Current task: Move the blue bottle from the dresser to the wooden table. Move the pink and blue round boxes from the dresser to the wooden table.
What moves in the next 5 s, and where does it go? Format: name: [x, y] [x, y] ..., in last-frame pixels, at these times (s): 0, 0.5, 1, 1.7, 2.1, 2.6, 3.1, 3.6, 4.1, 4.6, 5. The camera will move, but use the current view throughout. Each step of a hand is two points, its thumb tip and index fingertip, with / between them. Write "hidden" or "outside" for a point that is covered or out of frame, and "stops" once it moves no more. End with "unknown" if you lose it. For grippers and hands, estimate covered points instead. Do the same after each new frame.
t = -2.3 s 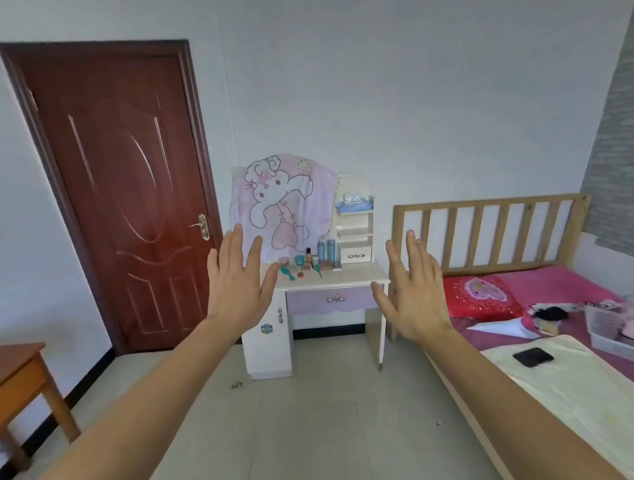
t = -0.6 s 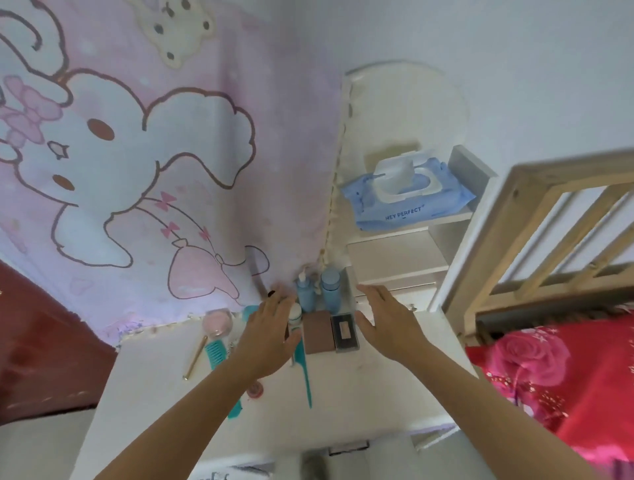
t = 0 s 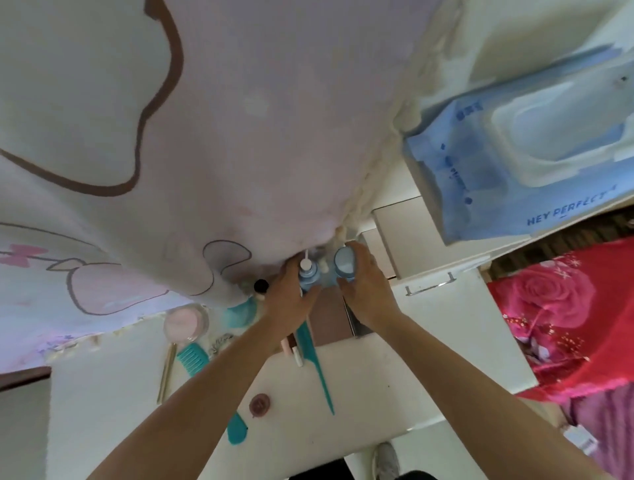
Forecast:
blue pump bottle: [309, 273] [288, 298] outside hidden hidden hidden hidden hidden hidden hidden hidden
blue bottle with flat cap: [345, 264] [354, 279] outside hidden hidden hidden hidden hidden hidden hidden hidden
left hand: [319, 287]/[306, 258] [305, 312]/[290, 292] outside unknown
right hand: [338, 278]/[347, 244] [340, 297]/[358, 259] outside unknown

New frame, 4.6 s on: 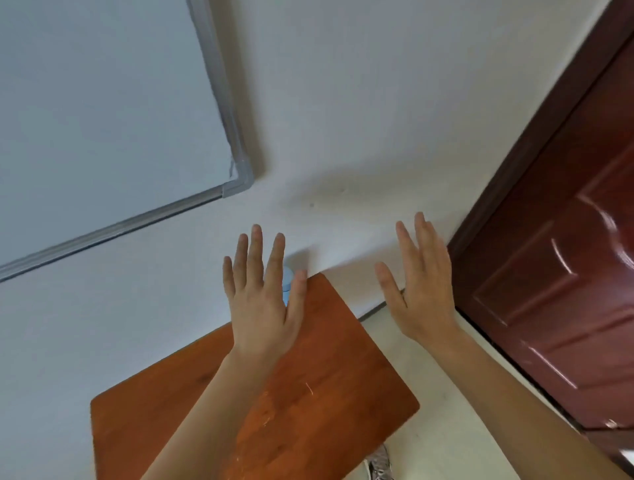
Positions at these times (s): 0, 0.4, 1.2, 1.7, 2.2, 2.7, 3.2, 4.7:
left hand: [297, 270]/[278, 236] outside unknown
right hand: [380, 264]/[400, 222] outside unknown

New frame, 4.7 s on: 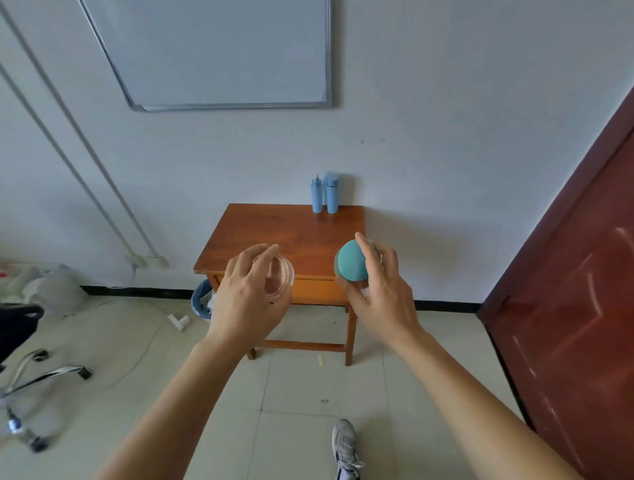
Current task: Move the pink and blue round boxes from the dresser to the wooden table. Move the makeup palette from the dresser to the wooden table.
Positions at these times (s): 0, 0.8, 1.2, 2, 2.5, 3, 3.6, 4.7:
pink round box: [275, 275] [267, 183] [268, 199] [279, 202] stops
teal-blue round box: [353, 262] [309, 181] [297, 202] stops
left hand: [287, 288]/[274, 248] [276, 178]/[268, 161] [272, 191]/[268, 181] [278, 192]/[278, 188] [333, 149]/[338, 138] outside unknown
right hand: [340, 278]/[360, 234] [301, 179]/[308, 158] [287, 194]/[297, 181] [293, 193]/[299, 182] [374, 163]/[391, 152] outside unknown

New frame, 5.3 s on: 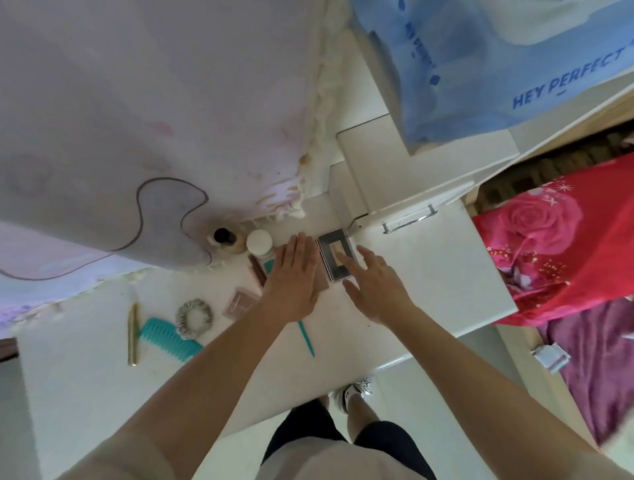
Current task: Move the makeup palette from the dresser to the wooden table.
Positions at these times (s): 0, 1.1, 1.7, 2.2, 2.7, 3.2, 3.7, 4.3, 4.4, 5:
pinkish-brown makeup palette: [308, 267] [249, 310] outside hidden hidden hidden outside outside outside outside
small dark makeup palette: [337, 254] [326, 266] outside hidden hidden hidden hidden outside outside outside
left hand: [317, 287]/[311, 239] [269, 342]/[241, 280] outside unknown
right hand: [345, 278]/[342, 249] [330, 297]/[325, 263] outside unknown

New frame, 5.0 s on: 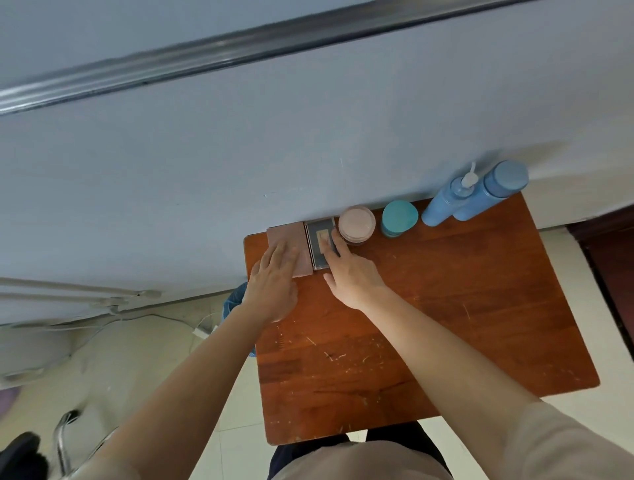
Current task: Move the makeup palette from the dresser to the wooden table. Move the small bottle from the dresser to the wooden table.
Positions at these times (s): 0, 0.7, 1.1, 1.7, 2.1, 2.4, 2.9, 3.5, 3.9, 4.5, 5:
left hand: [292, 280]/[294, 245] [449, 305]/[454, 246] unknown
right hand: [325, 270]/[322, 235] [581, 394]/outside unknown

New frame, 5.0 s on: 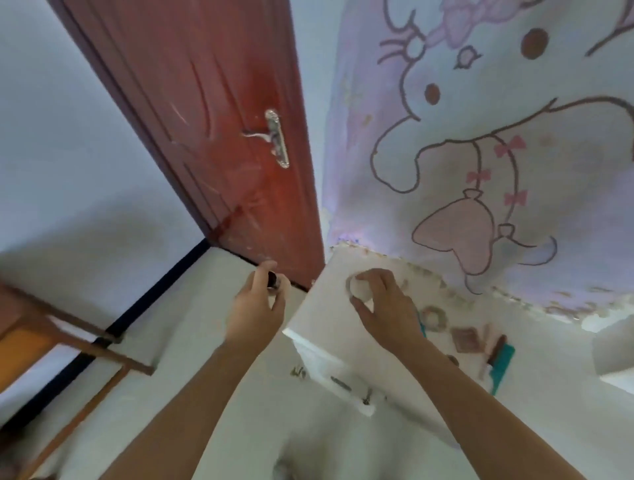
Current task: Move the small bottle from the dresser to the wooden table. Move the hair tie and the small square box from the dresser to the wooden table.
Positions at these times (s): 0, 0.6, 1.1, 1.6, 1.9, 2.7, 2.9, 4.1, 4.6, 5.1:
small beige bottle with black cap: [273, 284] outside outside outside outside outside hidden hidden hidden hidden
small white-lidded jar: [360, 287] outside outside outside outside outside outside hidden hidden hidden
left hand: [283, 290]/[275, 267] outside outside outside outside outside outside [148, 244]/[164, 210] [380, 268]/[405, 236] [464, 307]/[471, 280]
right hand: [355, 302]/[361, 282] outside outside outside outside outside outside [183, 286]/[212, 269] [415, 334]/[470, 332] [525, 361]/[559, 341]

